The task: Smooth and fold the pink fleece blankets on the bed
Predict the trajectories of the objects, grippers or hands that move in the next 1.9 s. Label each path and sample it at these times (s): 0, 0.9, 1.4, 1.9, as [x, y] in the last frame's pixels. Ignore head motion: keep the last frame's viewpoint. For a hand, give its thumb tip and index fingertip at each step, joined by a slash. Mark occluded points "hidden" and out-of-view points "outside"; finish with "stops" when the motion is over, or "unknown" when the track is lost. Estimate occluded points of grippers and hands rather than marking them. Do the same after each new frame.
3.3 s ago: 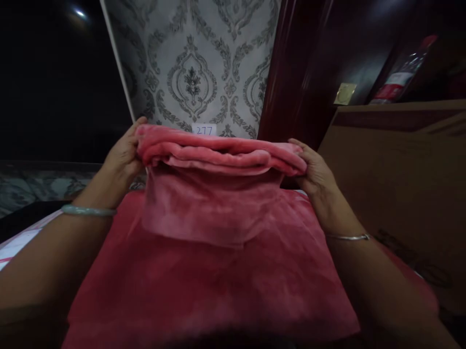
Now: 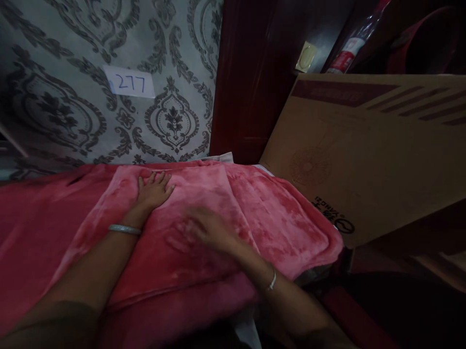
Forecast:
left hand: [172, 185]/[169, 175] [137, 181]/[133, 174] [133, 198]/[126, 187] [128, 226]/[124, 209]
right hand: [181, 224]/[178, 211] [200, 185]/[203, 177] [201, 183]/[204, 177] [187, 208]/[189, 195]

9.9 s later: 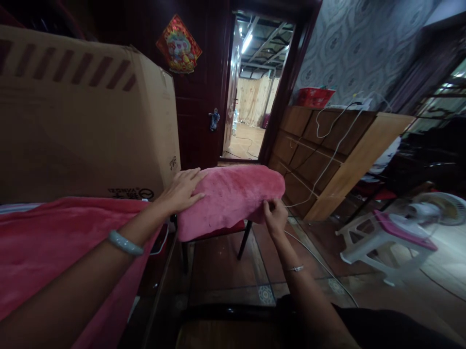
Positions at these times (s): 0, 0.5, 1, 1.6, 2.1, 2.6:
right hand: [263, 201]/[264, 207] [187, 253]/[188, 256] unknown

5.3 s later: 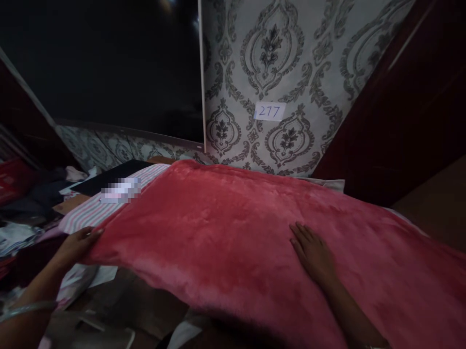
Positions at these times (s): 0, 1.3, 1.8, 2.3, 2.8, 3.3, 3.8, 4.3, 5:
large pink fleece blanket: [251, 247] [247, 220] [247, 220] [247, 219] [256, 221] [256, 221] [286, 213] [290, 213] [284, 216]
left hand: [100, 225]/[97, 232] [174, 161]/[170, 165] unknown
right hand: [293, 239]/[290, 227] [297, 247]/[293, 229] [297, 246]/[293, 231] [292, 237]/[288, 224] [290, 232]/[288, 219] [315, 229]/[314, 217] [394, 206]/[399, 199] [372, 227]/[363, 221] [372, 217]/[374, 224]

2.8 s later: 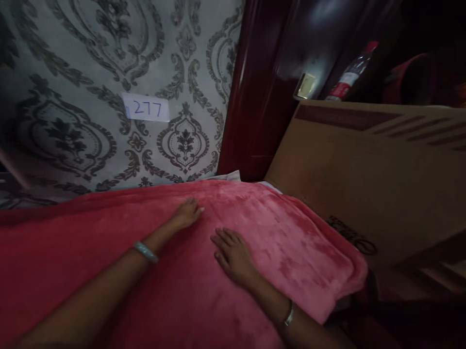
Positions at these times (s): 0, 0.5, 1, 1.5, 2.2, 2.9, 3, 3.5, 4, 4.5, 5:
large pink fleece blanket: [175, 267] [175, 267] [207, 229] [209, 230] [206, 234] [206, 231] [206, 234] [208, 234] [203, 234] stops
left hand: [201, 209]/[199, 201] [211, 208]/[208, 199] [211, 209]/[207, 200] [212, 209]/[208, 200] [213, 209]/[208, 200] [212, 213]/[208, 202] [212, 213]/[208, 202] [213, 211]/[208, 202] [213, 212]/[208, 201] [210, 210]/[204, 199] [213, 205]/[205, 197]
right hand: [215, 253]/[210, 238] [234, 234]/[230, 220] [267, 186]/[268, 180] [264, 209]/[258, 207] [261, 200]/[263, 204] [265, 176]/[263, 176] [262, 180]/[260, 179] [247, 186]/[244, 184] [232, 191]/[230, 184] [252, 186]/[251, 183] [278, 203]/[280, 197]

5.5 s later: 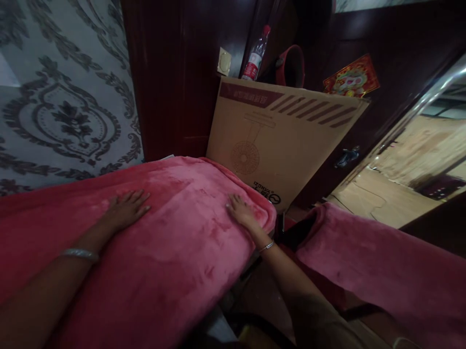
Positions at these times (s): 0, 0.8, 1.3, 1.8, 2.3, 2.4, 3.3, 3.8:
large pink fleece blanket: [120, 247] [120, 247] [120, 247] [120, 247] [120, 247] [120, 247] [130, 237] [131, 236]
left hand: [145, 203]/[147, 194] [186, 252]/[181, 230] [189, 280]/[198, 257] [152, 254]/[148, 235] stops
right hand: [226, 206]/[227, 197] [200, 222]/[199, 209] [201, 223]/[200, 211] [193, 215]/[192, 204] [170, 222]/[169, 210] [172, 219]/[171, 207] [272, 210]/[269, 208] [258, 217]/[259, 214]

